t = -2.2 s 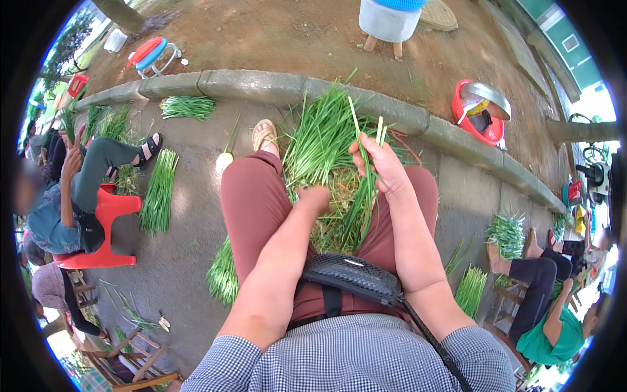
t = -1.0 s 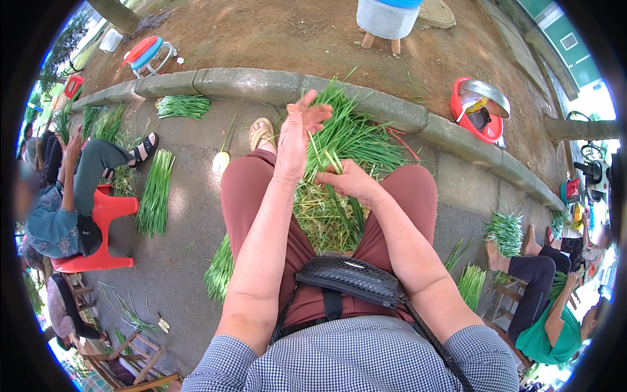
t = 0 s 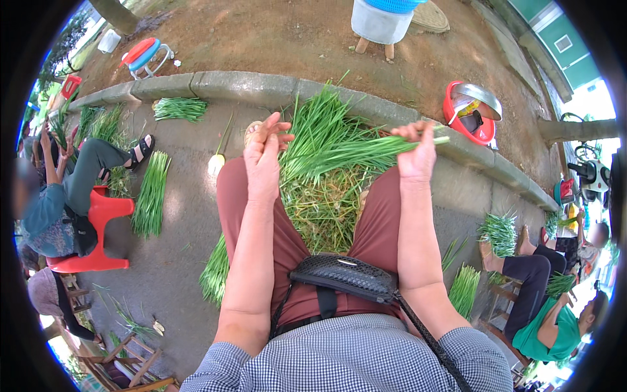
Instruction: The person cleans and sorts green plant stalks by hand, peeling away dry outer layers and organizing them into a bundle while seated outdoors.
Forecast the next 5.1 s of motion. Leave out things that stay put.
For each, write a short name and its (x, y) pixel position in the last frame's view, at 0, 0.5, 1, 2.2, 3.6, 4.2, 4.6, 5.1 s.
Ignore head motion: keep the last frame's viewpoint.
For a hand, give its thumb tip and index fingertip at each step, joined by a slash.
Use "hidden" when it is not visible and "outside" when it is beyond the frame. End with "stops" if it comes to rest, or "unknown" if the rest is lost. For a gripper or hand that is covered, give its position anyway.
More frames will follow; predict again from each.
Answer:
small bundle of green stalks: (367, 151) (370, 140) (378, 138) (402, 180) (459, 200) (474, 209) (460, 211) (458, 220)
left hand: (273, 132)/(277, 115) (279, 148)/(283, 149) (274, 139)/(282, 147) (320, 160)/(324, 156) (345, 210)/(349, 197) (362, 249)/(362, 244) (336, 214)/(337, 218) (333, 180)/(333, 173)
right hand: (434, 122)/(420, 128) (477, 159)/(462, 169) (483, 166)/(469, 171) (506, 176)/(488, 184) (546, 237)/(530, 239) (553, 252)/(535, 251) (549, 255)/(532, 257) (549, 259)/(535, 262)

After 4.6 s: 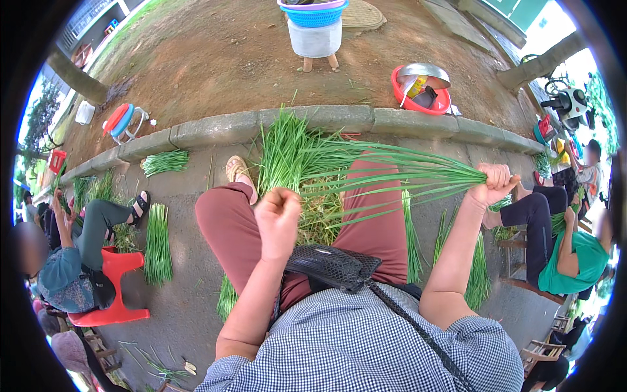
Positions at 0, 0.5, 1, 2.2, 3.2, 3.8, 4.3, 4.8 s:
left hand: (295, 197)/(296, 200) (292, 177)/(292, 172) (318, 197)/(324, 191) (317, 196)/(318, 189) (273, 164)/(275, 165) (325, 238)/(324, 237) (248, 278)/(249, 270) (233, 304)/(233, 304)
right hand: (520, 176)/(505, 186) (522, 180)/(510, 190) (522, 179)/(509, 187) (521, 175)/(508, 186) (518, 174)/(503, 184) (509, 171)/(495, 182) (511, 177)/(496, 186) (508, 170)/(492, 180)

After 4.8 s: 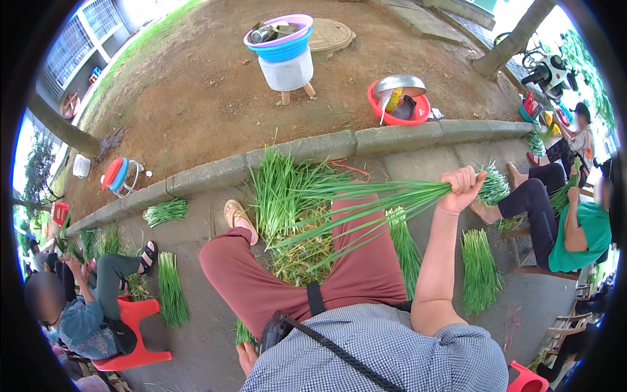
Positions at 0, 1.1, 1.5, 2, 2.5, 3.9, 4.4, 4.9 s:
small bundle of green stalks: (387, 198) (374, 203) (395, 195) (411, 191) (397, 180) (372, 176) (372, 177) (395, 179)
left hand: (247, 340)/(247, 340) (337, 268)/(336, 263) (330, 295)/(334, 289) (259, 260)/(254, 244) (267, 257)/(267, 250) (247, 234)/(260, 230) (264, 241)/(271, 235) (245, 236)/(248, 236)
right hand: (488, 174)/(474, 188) (477, 162)/(464, 178) (500, 167)/(485, 181) (528, 171)/(514, 182) (531, 156)/(517, 168) (506, 154)/(496, 169) stops

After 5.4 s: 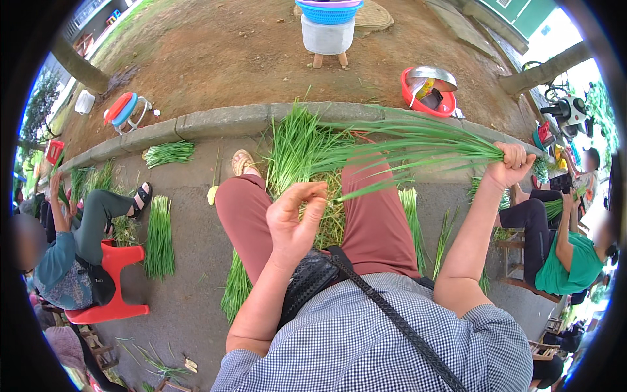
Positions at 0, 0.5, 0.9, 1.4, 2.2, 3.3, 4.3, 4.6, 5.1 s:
small bundle of green stalks: (431, 144) (434, 143) (441, 143) (443, 160) (478, 184) (400, 221) (410, 212) hidden hidden
left hand: (323, 198)/(320, 183) (340, 204)/(335, 195) (336, 202)/(334, 200) (310, 193)/(307, 192) (302, 199)/(295, 187) (309, 211)/(306, 205) (297, 144)/(291, 135) (244, 104)/(245, 106) (235, 112)/(237, 108)
right hand: (534, 157)/(522, 168) (534, 156)/(520, 168) (534, 157)/(519, 168) (541, 171)/(525, 180) (515, 155)/(504, 168) (401, 217)/(422, 213) (386, 171)/(391, 163) (334, 149)/(328, 141) (288, 152)/(275, 150)

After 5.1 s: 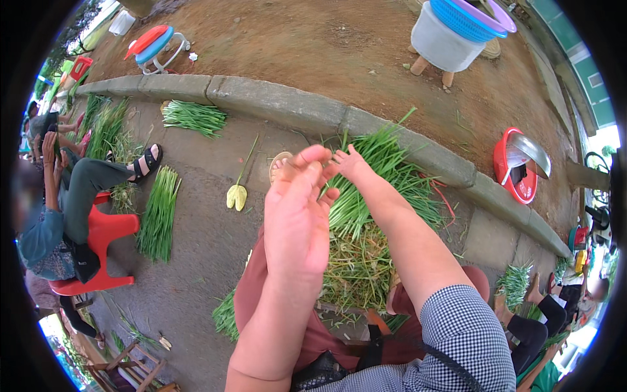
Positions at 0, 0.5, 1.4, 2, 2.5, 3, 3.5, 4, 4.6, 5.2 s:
large bunch of light green stalks: (361, 181) (372, 194) (375, 260) (382, 272) (391, 239) (389, 294) stops
bunch of dark green stalks: (411, 194) (411, 194) (411, 194) (411, 194) (411, 194) (395, 190) (399, 196) (405, 175) (401, 195) (402, 191)
left hand: (310, 164)/(315, 150) (318, 166)/(321, 154) (340, 163)/(347, 148) (351, 164)/(356, 153) (360, 167)/(365, 157) (350, 167)/(357, 155) (360, 173)/(368, 163) (360, 169)/(366, 158) (350, 166)/(358, 157) (330, 163)/(338, 159)
right hand: (346, 174)/(331, 163) (379, 202)/(367, 193) (362, 221)/(356, 208) (366, 274)/(369, 241) (363, 248)/(373, 214) (384, 201)/(390, 170) (390, 195)/(391, 184) (406, 180)/(407, 167) (395, 194)/(395, 177) (384, 181)/(387, 169)

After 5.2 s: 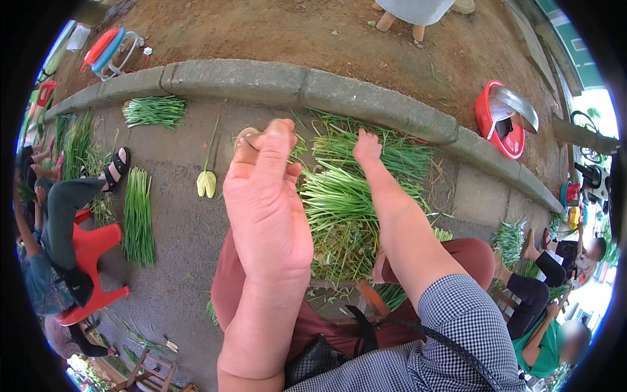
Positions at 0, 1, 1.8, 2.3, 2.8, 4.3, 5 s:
single green stalk: hidden (448, 184) (383, 232) (378, 233) (377, 227) (412, 224) (381, 234)
left hand: (264, 132)/(276, 125) (382, 210)/(364, 176) (366, 223)/(369, 204) (375, 227)/(377, 224) (368, 223)/(363, 218) (321, 202)/(325, 206) (374, 235)/(376, 220)
right hand: (359, 144)/(361, 132) (444, 201)/(440, 193) (390, 241)/(382, 222) (384, 238)/(383, 230) (385, 232)/(385, 224) (414, 225)/(410, 223) (383, 240)/(387, 230)

